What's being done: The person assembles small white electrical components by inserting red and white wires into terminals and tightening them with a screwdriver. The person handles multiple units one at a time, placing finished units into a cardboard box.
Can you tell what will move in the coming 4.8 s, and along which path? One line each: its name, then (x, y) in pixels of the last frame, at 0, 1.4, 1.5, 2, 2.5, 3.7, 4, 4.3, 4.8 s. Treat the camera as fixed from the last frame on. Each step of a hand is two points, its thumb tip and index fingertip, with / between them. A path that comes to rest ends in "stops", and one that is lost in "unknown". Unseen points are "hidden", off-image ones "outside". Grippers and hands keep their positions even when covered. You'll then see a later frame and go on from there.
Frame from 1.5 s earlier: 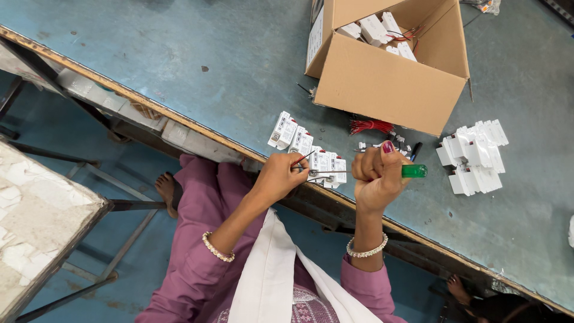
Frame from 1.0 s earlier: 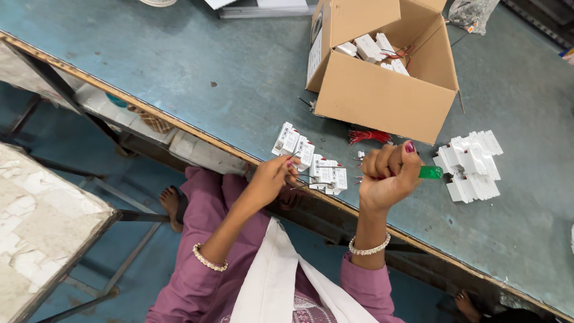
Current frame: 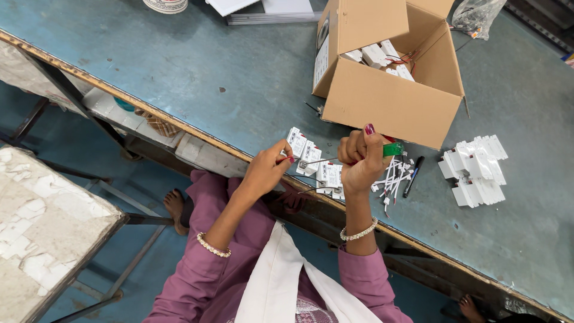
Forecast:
green-handled screwdriver: (386, 150) (452, 186) (455, 197) (437, 198) (436, 198) (441, 213) (425, 219) (439, 244) (436, 248)
thick bundle of red wires: (378, 143) (378, 143) (378, 143) (378, 143) (378, 143) (378, 143) (378, 143) (378, 143) (395, 145)
left hand: (291, 160)/(288, 156) (262, 148)/(272, 139) (276, 158)/(282, 147) (334, 196)/(329, 194) (335, 196)/(331, 194) (331, 194)/(325, 190) (343, 153)/(343, 148) (359, 163)/(360, 153) (379, 152)/(380, 149)
right hand: (371, 129)/(368, 157) (438, 163)/(425, 189) (442, 174)/(430, 199) (428, 176)/(417, 201) (426, 175)/(416, 202) (432, 190)/(419, 212) (476, 208)/(450, 229) (500, 228)/(479, 252) (479, 228)/(465, 250)

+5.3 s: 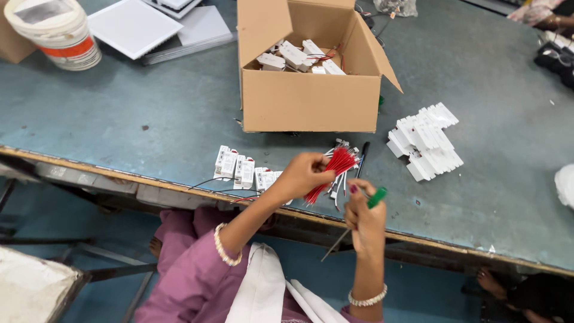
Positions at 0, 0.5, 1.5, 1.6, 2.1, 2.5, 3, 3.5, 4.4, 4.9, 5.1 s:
green-handled screwdriver: (371, 202) (363, 200) (356, 202) (356, 201) (489, 231) (416, 217) (350, 198) (329, 182) (320, 177) stops
thick bundle of red wires: (332, 170) (321, 186) (319, 191) (318, 189) (303, 146) (312, 150) (251, 156) stops
small bunch of red wires: hidden hidden hidden hidden (456, 195) (373, 199) (253, 180) stops
left hand: (333, 175)/(331, 172) (328, 189)/(331, 189) (325, 191)/(329, 189) (324, 188)/(329, 189) (305, 158)/(304, 155) (320, 158)/(312, 153) (250, 186)/(250, 181) (256, 191)/(252, 188) stops
right hand: (358, 190)/(352, 188) (344, 186)/(340, 192) (338, 188)/(337, 193) (339, 188)/(338, 192) (477, 202)/(477, 207) (400, 198)/(398, 200) (334, 180)/(327, 188) (325, 159)/(319, 182) (311, 155)/(312, 179) stops

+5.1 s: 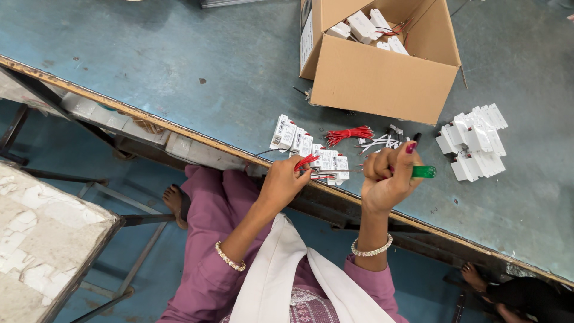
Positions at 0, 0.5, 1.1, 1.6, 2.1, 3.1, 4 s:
green-handled screwdriver: (416, 171) (407, 164) (398, 150) (392, 144) (392, 143) (383, 145) (365, 128)
small bunch of red wires: (305, 161) (314, 166) (286, 151) (281, 147) (282, 147) (295, 151) (264, 133)
left hand: (310, 171)/(304, 169) (315, 172)/(309, 167) (286, 151)/(286, 144) (289, 155)/(281, 152) (289, 156)/(283, 151) (294, 155)/(289, 151) (271, 135)/(268, 132)
right hand: (413, 147)/(399, 172) (400, 139)/(391, 163) (394, 125)/(381, 149) (387, 118)/(374, 142) (386, 117)/(374, 144) (372, 119)/(368, 148) (358, 101)/(351, 127)

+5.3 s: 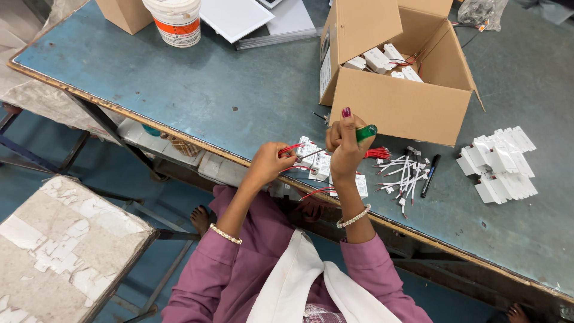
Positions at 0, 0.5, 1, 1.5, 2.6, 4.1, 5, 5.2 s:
green-handled screwdriver: (361, 135) (457, 173) (518, 213) (397, 166) (332, 131) (364, 120) (357, 118) (369, 116)
small bunch of red wires: (289, 149) (275, 124) (263, 112) stops
short black wire: hidden hidden hidden (305, 124) (296, 139) (294, 154) stops
left hand: (294, 159)/(291, 157) (273, 127)/(273, 131) (313, 116)/(314, 111) (297, 120)/(300, 120) (286, 140)/(284, 135) (292, 154)/(292, 150) stops
right hand: (349, 111)/(347, 137) (452, 148)/(432, 169) (518, 185)/(492, 210) (387, 158)/(380, 155) (315, 133)/(315, 139) (359, 103)/(343, 126) (348, 101)/(343, 127) (361, 101)/(355, 122)

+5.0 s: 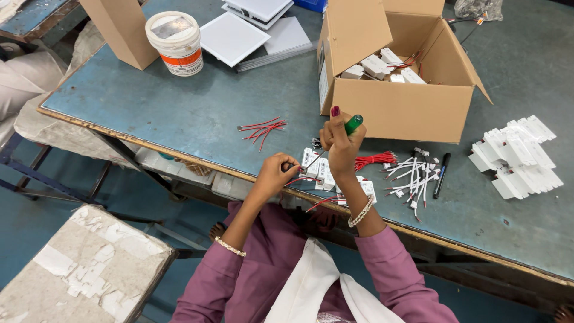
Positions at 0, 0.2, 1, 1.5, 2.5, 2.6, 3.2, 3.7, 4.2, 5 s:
green-handled screwdriver: (351, 126) (362, 122) (347, 202) (329, 143) (354, 191) (373, 195) (449, 205) (566, 174) (453, 233) (391, 229)
white labelled driver module: (310, 163) (310, 163) (318, 149) (320, 151) (348, 186) (352, 190) stops
white labelled driver module: (326, 173) (326, 173) (324, 166) (326, 166) (330, 179) (336, 181) stops
white labelled driver module: hidden hidden (331, 181) (334, 179) (315, 172) (321, 172) stops
white labelled driver module: (368, 190) (368, 190) (338, 198) (346, 195) (301, 164) (308, 164) stops
white connector wire: hidden hidden hidden hidden hidden hidden hidden (515, 169) (392, 204) (356, 222)
left hand: (298, 168)/(296, 164) (298, 166)/(296, 163) (318, 152)/(310, 146) (348, 211)/(338, 183) (294, 173)/(291, 159) (298, 172)/(294, 155) (290, 187)/(288, 173) (278, 185)/(277, 173) (358, 221)/(358, 202) (353, 225)/(357, 220)
right hand: (338, 111)/(338, 136) (351, 109)/(349, 129) (336, 201)/(339, 211) (322, 148)/(322, 138) (346, 190)/(358, 190) (366, 194)/(371, 195) (438, 201)/(441, 206) (547, 159)/(550, 158) (430, 209)/(433, 206) (367, 222)/(362, 217)

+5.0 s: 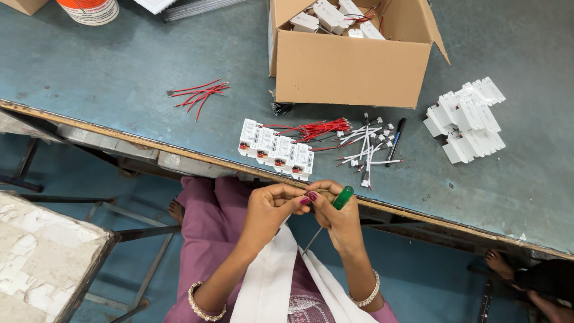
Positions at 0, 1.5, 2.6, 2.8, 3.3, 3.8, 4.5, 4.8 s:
green-handled screwdriver: (340, 201) (327, 173) stops
white connector wire: (305, 195) (291, 178) (294, 177) stops
left hand: (302, 198)/(307, 192) (289, 177)/(290, 179) (294, 178)/(292, 183) stops
right hand: (316, 195)/(311, 190) (310, 188)/(314, 153) stops

